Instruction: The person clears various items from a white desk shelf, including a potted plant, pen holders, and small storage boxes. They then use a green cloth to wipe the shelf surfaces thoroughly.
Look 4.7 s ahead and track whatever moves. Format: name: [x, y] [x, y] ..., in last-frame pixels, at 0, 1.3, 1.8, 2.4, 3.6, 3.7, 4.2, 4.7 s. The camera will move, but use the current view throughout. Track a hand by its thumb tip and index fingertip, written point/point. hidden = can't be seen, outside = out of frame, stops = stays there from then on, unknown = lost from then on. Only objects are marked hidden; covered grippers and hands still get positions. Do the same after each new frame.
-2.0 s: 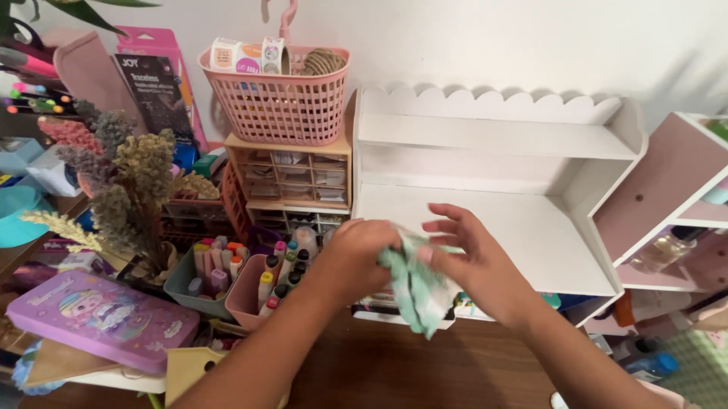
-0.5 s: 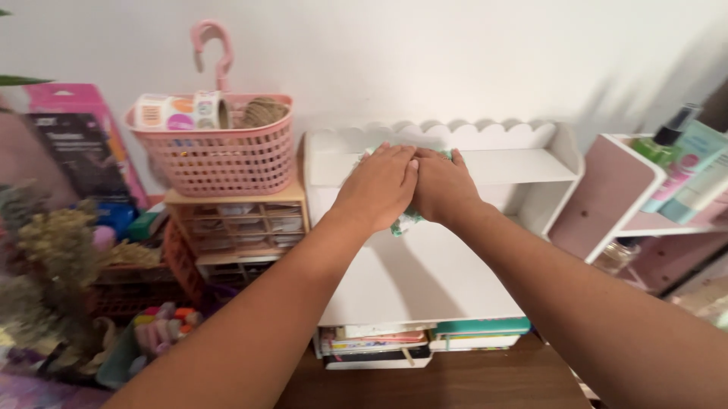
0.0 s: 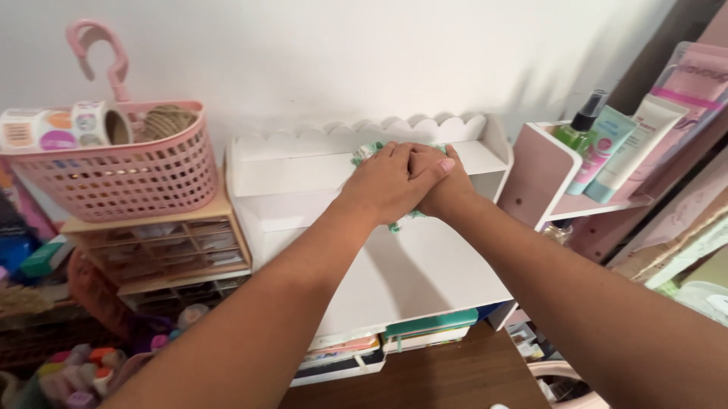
green and white cloth: [395, 184] [420, 183] [337, 198] [290, 201] [349, 196] [362, 193] [438, 180] [459, 179]
left hand: [448, 166]/[415, 149] [450, 174]/[426, 149] [357, 187]/[333, 163] [311, 182]/[285, 181] [388, 175]/[369, 172] [402, 173]/[381, 170] [489, 165]/[473, 154] [506, 169]/[489, 161]
right hand: [396, 199]/[391, 173] [409, 189]/[411, 164] [328, 203]/[325, 176] [285, 220]/[282, 184] [342, 205]/[341, 173] [356, 204]/[355, 168] [432, 193]/[428, 161] [449, 190]/[448, 161]

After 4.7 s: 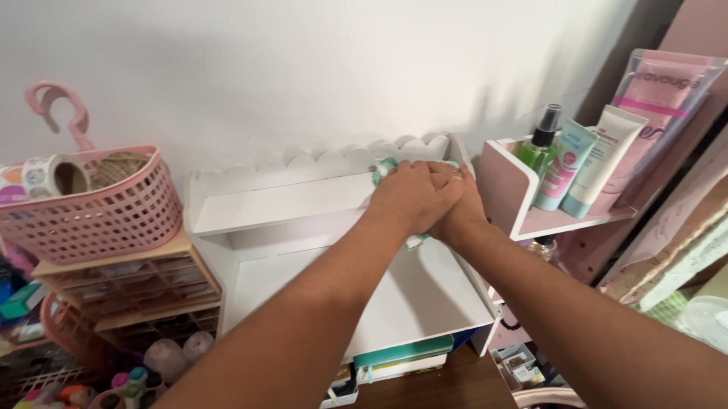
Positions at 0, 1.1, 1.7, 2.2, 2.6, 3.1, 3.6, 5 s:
green and white cloth: [416, 198] [324, 216] [253, 227] [261, 229] [260, 232] [270, 222] [335, 210] [433, 200]
left hand: [456, 186]/[446, 177] [347, 208]/[325, 194] [274, 213]/[255, 201] [273, 201]/[264, 195] [261, 185]/[251, 195] [276, 186]/[252, 202] [355, 182]/[324, 194] [465, 168]/[438, 172]
right hand: [408, 209]/[407, 179] [318, 234]/[320, 199] [251, 250]/[250, 210] [251, 244]/[253, 205] [243, 245]/[248, 199] [273, 244]/[270, 204] [339, 223]/[340, 194] [421, 209]/[421, 175]

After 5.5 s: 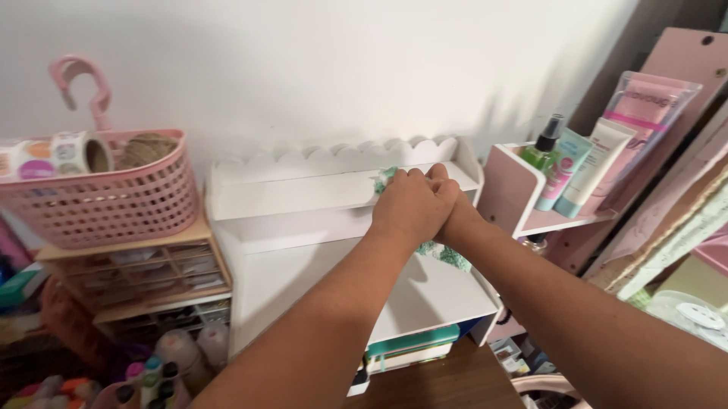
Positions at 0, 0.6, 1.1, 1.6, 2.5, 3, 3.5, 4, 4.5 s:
green and white cloth: [425, 227] [328, 245] [306, 245] [307, 246] [268, 254] [272, 238] [274, 231] [280, 253] [288, 284]
left hand: [449, 183]/[427, 188] [333, 195]/[314, 206] [289, 168]/[290, 198] [292, 171]/[297, 200] [243, 200]/[248, 186] [232, 164]/[237, 189] [238, 172]/[239, 183] [243, 187]/[247, 207] [246, 235]/[247, 216]
right hand: [407, 216]/[398, 193] [320, 229]/[319, 222] [286, 219]/[292, 205] [286, 220]/[294, 206] [240, 244]/[243, 206] [236, 227]/[241, 182] [235, 223]/[240, 181] [239, 241]/[238, 196] [239, 258]/[249, 214]

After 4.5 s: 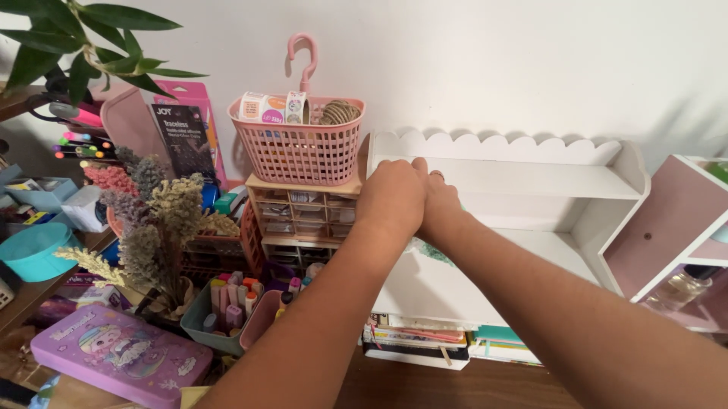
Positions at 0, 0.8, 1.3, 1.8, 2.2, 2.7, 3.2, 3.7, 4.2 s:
green and white cloth: [430, 247] [525, 242] [639, 249] [644, 253] [630, 256] [528, 234] [425, 213] [420, 206] [426, 200]
left hand: [405, 195]/[407, 179] [530, 181]/[513, 199] [655, 195]/[649, 190] [681, 190]/[657, 200] [660, 189]/[635, 201] [529, 176]/[517, 194] [401, 171]/[397, 184] [401, 177]/[392, 155] [404, 147]/[403, 132]
right hand: [390, 215]/[402, 179] [498, 217]/[513, 198] [602, 236]/[628, 196] [625, 230]/[650, 198] [613, 231]/[631, 204] [504, 216]/[514, 194] [400, 196]/[404, 180] [395, 199]/[392, 174] [391, 189]/[378, 154]

